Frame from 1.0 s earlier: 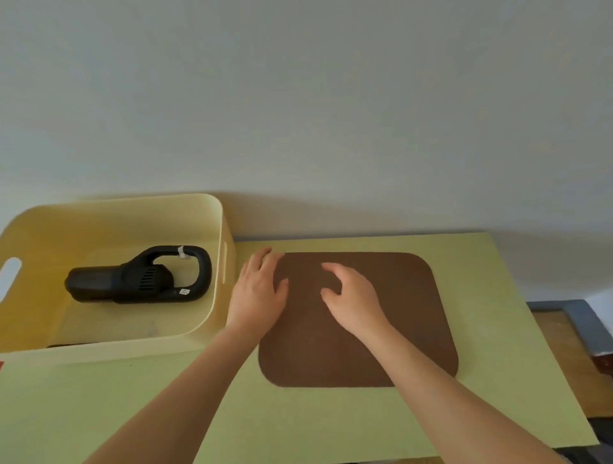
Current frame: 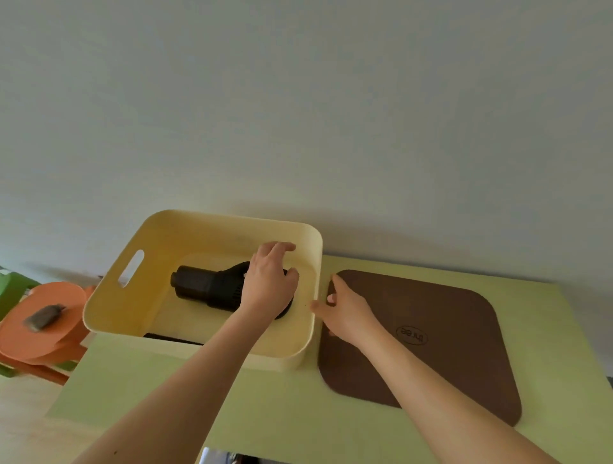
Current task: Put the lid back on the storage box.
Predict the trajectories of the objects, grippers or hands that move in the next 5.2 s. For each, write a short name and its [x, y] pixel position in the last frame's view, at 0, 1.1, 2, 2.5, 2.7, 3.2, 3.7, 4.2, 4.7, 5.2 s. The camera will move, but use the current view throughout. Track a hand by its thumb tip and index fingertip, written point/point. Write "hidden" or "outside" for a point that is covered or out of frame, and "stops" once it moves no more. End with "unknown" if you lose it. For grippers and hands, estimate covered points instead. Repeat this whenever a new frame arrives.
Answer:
brown storage box lid: [416, 342] [417, 341] [396, 277] [252, 260] [221, 264] [213, 276] [211, 283] [218, 280] [215, 280] [215, 273]
pale yellow storage box: [211, 289] [211, 289] [211, 289] [211, 289] [211, 289] [211, 289] [211, 289] [211, 289] [211, 289] [214, 350]
left hand: [293, 265]/[294, 241] [364, 326]/[333, 302] [313, 236]/[284, 215] [168, 226]/[142, 213] [143, 232]/[117, 220] [143, 244]/[116, 234] [143, 251]/[116, 240] [137, 246]/[124, 239] [160, 246]/[141, 225] [155, 238]/[125, 227]
right hand: [312, 298]/[329, 273] [475, 351]/[503, 341] [500, 281]/[516, 282] [353, 246]/[370, 241] [321, 248]/[338, 242] [309, 254]/[326, 250] [309, 261]/[327, 255] [317, 252]/[328, 245] [300, 255]/[326, 231] [289, 249]/[311, 254]

